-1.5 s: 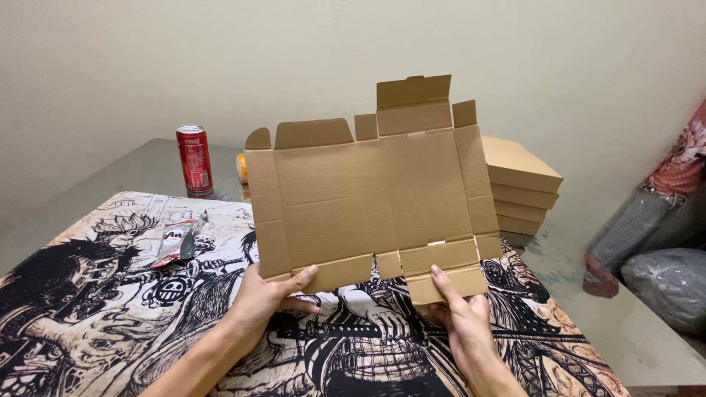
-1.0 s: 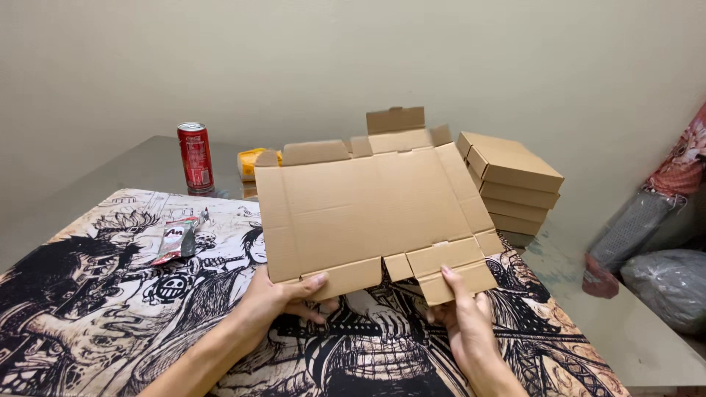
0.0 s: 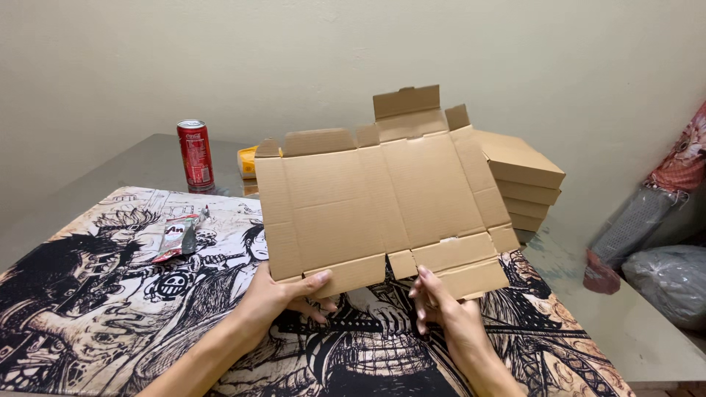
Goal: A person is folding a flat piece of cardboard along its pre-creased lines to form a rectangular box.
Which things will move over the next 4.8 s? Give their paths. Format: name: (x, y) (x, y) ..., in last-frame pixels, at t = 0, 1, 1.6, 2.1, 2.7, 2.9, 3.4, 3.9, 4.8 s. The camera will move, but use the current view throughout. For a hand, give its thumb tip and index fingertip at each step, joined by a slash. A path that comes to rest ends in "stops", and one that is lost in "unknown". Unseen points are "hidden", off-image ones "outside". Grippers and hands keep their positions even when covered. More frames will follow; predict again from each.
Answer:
flat brown cardboard box blank: (384, 197) (398, 199) (411, 212) (406, 218) (414, 225) (416, 227) (398, 216) (402, 216) (390, 206)
left hand: (329, 279)/(326, 266) (346, 295)/(342, 277) (350, 296)/(347, 281) (348, 299)/(344, 289) (348, 305)/(347, 293) (349, 292)/(348, 287) (350, 327)/(351, 283) (352, 329)/(353, 293) (349, 311)/(344, 327)
right hand: (422, 273)/(412, 288) (429, 272)/(417, 303) (430, 268)/(436, 330) (414, 272)/(408, 302) (401, 284)/(406, 303) (402, 283)/(412, 324) (418, 276)/(415, 282) (406, 283)/(411, 307) (407, 285)/(407, 282)

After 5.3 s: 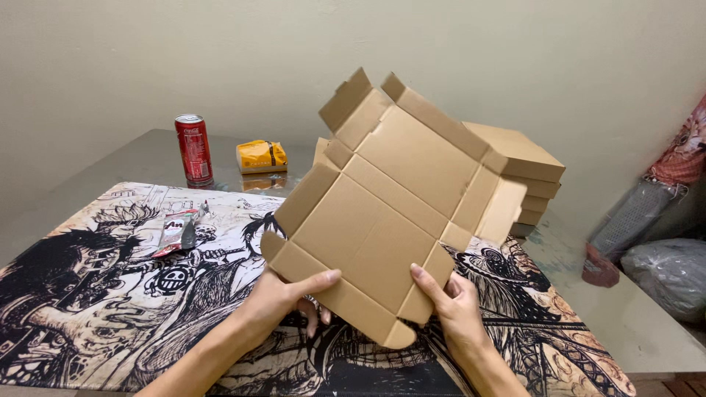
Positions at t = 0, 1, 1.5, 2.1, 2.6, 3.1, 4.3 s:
flat brown cardboard box blank: (395, 195) (385, 185) (387, 180) (385, 175) (395, 178) (382, 181) (381, 179)
right hand: (416, 272)/(413, 264) (424, 266)/(419, 258) (427, 262)/(423, 253) (424, 268)/(420, 259) (444, 260)/(441, 252) (435, 259)/(430, 253) (435, 261)/(429, 255)

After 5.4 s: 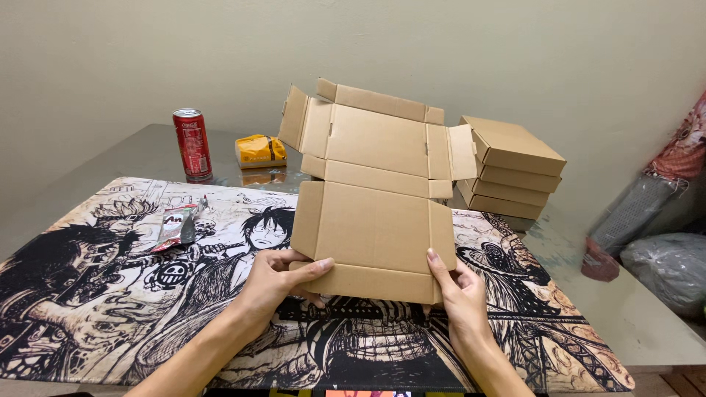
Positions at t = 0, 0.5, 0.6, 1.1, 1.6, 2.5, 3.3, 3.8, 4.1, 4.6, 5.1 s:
flat brown cardboard box blank: (376, 179) (380, 174) (381, 172) (375, 161) (373, 167) (370, 168) (362, 179) stops
left hand: (328, 265)/(331, 263) (330, 268)/(334, 263) (330, 267)/(333, 263) (318, 258)/(321, 252) (334, 273)/(337, 255) (331, 272)/(327, 256) (317, 254)/(321, 258) (301, 239)/(313, 238) (319, 259)/(320, 266) (332, 273)/(336, 270) (337, 283)/(342, 278)
right hand: (432, 255)/(425, 254) (433, 254)/(426, 257) (433, 254)/(427, 256) (423, 259)/(417, 264) (432, 260)/(429, 270) (428, 258)/(425, 266) (422, 262)/(418, 270) (405, 272)/(403, 293) (423, 261)/(422, 269) (430, 255)/(430, 263) (434, 255)/(441, 262)

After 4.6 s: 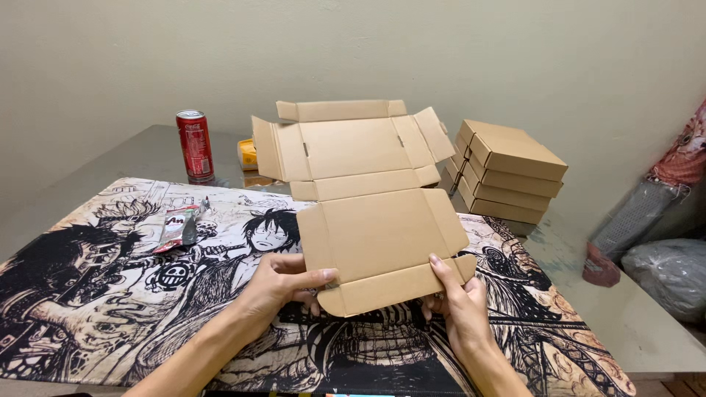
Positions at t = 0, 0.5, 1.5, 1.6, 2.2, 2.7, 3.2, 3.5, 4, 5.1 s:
flat brown cardboard box blank: (366, 184) (368, 184) (360, 194) (360, 195) (348, 212) (345, 210) (346, 197) (335, 213) (316, 191) (366, 195)
left hand: (333, 276)/(338, 274) (339, 286)/(343, 281) (336, 280)/(342, 279) (336, 277)/(334, 284) (342, 288)/(340, 275) (342, 293)/(330, 282) (337, 280)/(335, 263) (348, 309)/(336, 313) (340, 291)/(346, 302) (220, 210)/(271, 208)
right hand: (432, 259)/(431, 267) (435, 259)/(442, 266) (428, 262)/(429, 266) (430, 263)/(432, 269) (433, 261)/(425, 257) (424, 269)/(419, 257) (410, 275)/(405, 270) (416, 274)/(409, 263) (400, 285)/(398, 293) (447, 256)/(445, 255)

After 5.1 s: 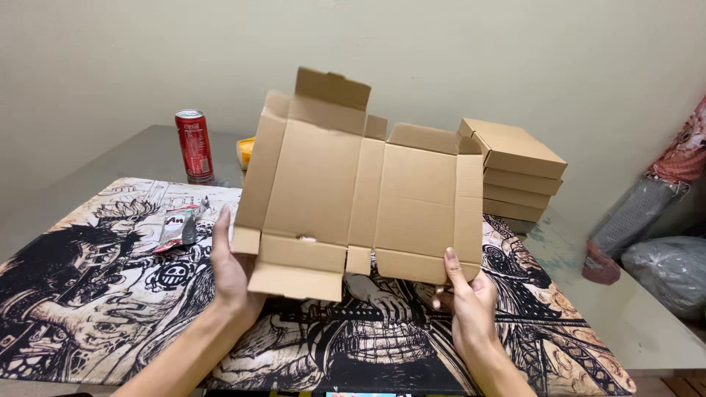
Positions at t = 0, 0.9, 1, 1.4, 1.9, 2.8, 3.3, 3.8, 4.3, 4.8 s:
flat brown cardboard box blank: (366, 193) (396, 211) (394, 214) (395, 212) (395, 210) (396, 211) (397, 211) (396, 212) (397, 208) (407, 214)
left hand: (220, 210)/(271, 206) (318, 258)/(317, 252) (323, 261)/(320, 254) (333, 273)/(327, 257) (332, 271)/(333, 256) (333, 269)/(331, 254) (332, 270)/(331, 256) (333, 269)/(332, 255) (332, 270)/(333, 254) (343, 283)/(331, 259)
right hand: (447, 254)/(445, 253) (471, 253)/(483, 271) (459, 254)/(476, 275) (454, 255)/(475, 270) (452, 253)/(473, 270) (437, 256)/(440, 262) (437, 256)/(440, 264) (437, 256)/(438, 263) (439, 257)/(437, 260) (414, 273)/(407, 268)

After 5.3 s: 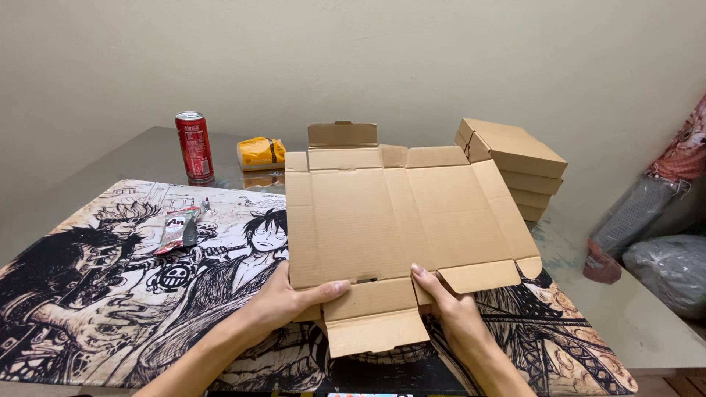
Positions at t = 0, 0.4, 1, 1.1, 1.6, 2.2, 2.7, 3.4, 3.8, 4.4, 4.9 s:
flat brown cardboard box blank: (406, 217) (407, 215) (406, 217) (407, 216) (406, 217) (412, 217) (407, 206) (393, 179) (370, 187) (376, 183) (366, 189)
left hand: (344, 288)/(342, 265) (344, 289)/(340, 263) (344, 289)/(341, 266) (344, 288)/(341, 263) (344, 290)/(340, 265) (346, 293)/(342, 263) (339, 282)/(330, 255) (339, 271)/(338, 261) (350, 302)/(336, 277) (334, 266)/(336, 254) (336, 284)/(338, 304)
right hand: (416, 271)/(411, 268) (416, 272)/(410, 267) (414, 272)/(411, 272) (414, 272)/(411, 273) (413, 273)/(412, 265) (406, 279)/(406, 264) (403, 285)/(397, 284) (401, 286)/(390, 284) (416, 273)/(408, 266) (408, 280)/(404, 282) (440, 257)/(435, 254)

